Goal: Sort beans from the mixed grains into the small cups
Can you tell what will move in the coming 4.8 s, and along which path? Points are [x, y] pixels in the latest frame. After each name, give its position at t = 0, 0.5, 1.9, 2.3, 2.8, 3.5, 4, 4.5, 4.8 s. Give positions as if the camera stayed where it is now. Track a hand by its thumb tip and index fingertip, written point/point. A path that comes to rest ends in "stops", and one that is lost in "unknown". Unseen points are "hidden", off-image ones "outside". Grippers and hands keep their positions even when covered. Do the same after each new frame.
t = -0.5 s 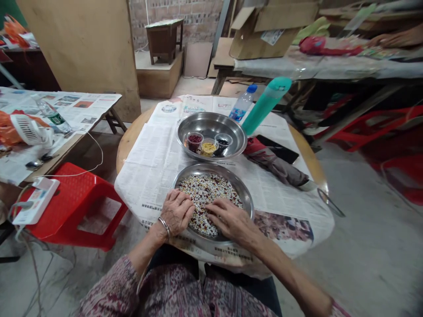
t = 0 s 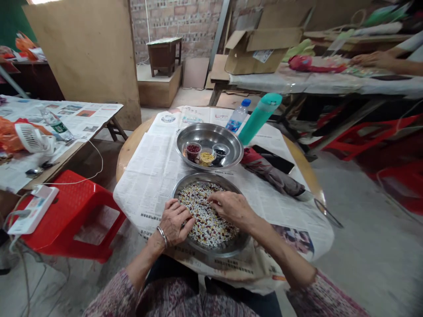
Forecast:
left hand: [195, 218]/[192, 222] [196, 219]/[191, 222] [191, 215]/[192, 216] [191, 215]/[192, 217] [192, 215]/[193, 217] [193, 218]/[192, 203] stops
right hand: [213, 200]/[208, 202] [210, 155]/[207, 155] [209, 188]/[206, 187] [209, 233]/[205, 238] [212, 198]/[212, 191] [217, 201]/[209, 200] [194, 199]/[186, 198] [198, 222]/[195, 222] [205, 238]/[198, 240]

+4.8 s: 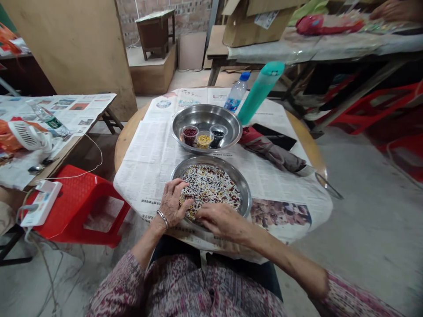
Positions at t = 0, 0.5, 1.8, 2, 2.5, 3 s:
left hand: [191, 199]/[190, 185] [190, 199]/[190, 185] [199, 215]/[199, 197] [197, 211]/[202, 209] [201, 192]/[200, 202] [199, 192]/[196, 173]
right hand: [203, 217]/[197, 220] [204, 179]/[203, 172] [212, 188]/[202, 184] [216, 193]/[211, 193] [217, 197]/[212, 200] [223, 194]/[216, 193]

